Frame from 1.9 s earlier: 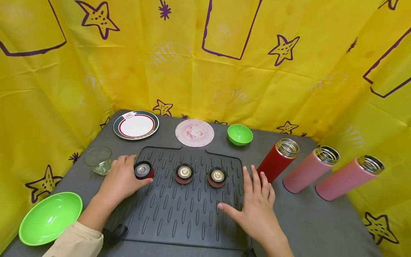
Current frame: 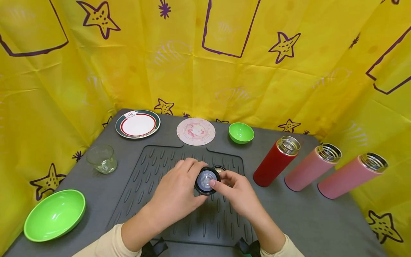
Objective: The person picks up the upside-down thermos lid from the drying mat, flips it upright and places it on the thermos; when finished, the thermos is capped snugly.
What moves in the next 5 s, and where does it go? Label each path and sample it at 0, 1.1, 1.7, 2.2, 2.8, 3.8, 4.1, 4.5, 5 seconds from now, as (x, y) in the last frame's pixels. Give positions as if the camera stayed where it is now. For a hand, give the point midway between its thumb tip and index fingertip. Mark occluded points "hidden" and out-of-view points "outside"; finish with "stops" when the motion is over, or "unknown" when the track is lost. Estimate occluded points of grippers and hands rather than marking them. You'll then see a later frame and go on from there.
red thermos lid: (207, 181) (212, 165) (208, 157) (215, 149) (239, 147) (243, 155) (240, 155) (234, 154) (237, 151)
red thermos: (275, 161) (275, 161) (275, 161) (265, 163) (228, 182) (226, 184) (225, 185) (224, 184) (227, 182)
left hand: (204, 183) (206, 169) (200, 162) (208, 154) (233, 149) (236, 158) (234, 154) stops
right hand: (209, 183) (276, 164) (272, 155) (258, 159) (219, 174) (218, 176) (217, 178) (215, 176) (218, 173)

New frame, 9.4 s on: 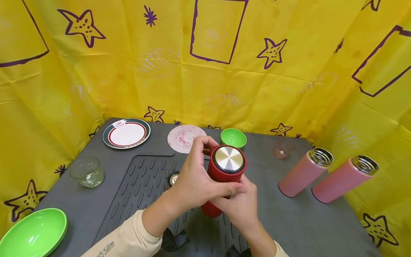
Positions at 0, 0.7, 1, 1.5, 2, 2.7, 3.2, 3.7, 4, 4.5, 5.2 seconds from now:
red thermos lid: (228, 162) (227, 162) (230, 160) (231, 161) (229, 161) (231, 162) (230, 165) (228, 167) (227, 173) (233, 164) (231, 165)
left hand: (228, 166) (230, 164) (230, 163) (229, 163) (231, 166) (231, 164) (231, 167) (233, 168) (231, 175) (234, 166) (230, 170)

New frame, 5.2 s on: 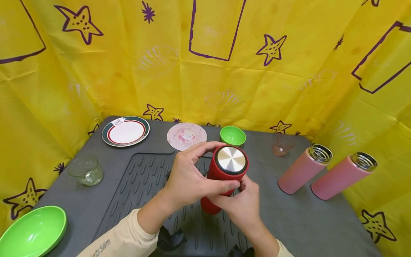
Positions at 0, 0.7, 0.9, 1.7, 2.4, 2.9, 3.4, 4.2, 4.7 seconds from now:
red thermos lid: (230, 162) (263, 152) (279, 146) (278, 144) stops
red thermos: (220, 188) (248, 173) (262, 166) (264, 163) stops
pink thermos lid: (173, 177) (173, 177) (173, 177) (173, 177) (177, 175) (178, 176) (179, 176) (207, 178) (210, 182)
left hand: (229, 167) (208, 149) (192, 152) (180, 159) (178, 172) (175, 179) (174, 179) (203, 184) (207, 187)
right hand: (212, 183) (241, 168) (257, 160) (262, 156) (275, 159) (277, 171) (269, 170) (213, 181) (207, 186)

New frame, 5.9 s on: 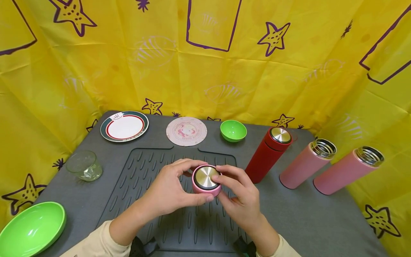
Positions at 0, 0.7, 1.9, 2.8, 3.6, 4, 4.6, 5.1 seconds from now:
pink thermos lid: (207, 180) (199, 175) (202, 169) (234, 158) (235, 165) stops
pink thermos: (306, 164) (306, 164) (313, 172) (230, 195) (227, 195) stops
left hand: (208, 183) (200, 179) (203, 173) (236, 163) (237, 170) stops
right hand: (211, 185) (316, 158) (313, 165) (226, 184) (221, 182) stops

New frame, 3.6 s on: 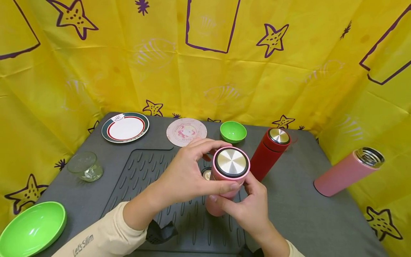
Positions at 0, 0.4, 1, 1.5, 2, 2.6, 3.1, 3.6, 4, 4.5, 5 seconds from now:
left hand: (232, 170) (230, 166) (230, 169) (230, 168) (230, 164) (230, 160) (230, 165) stops

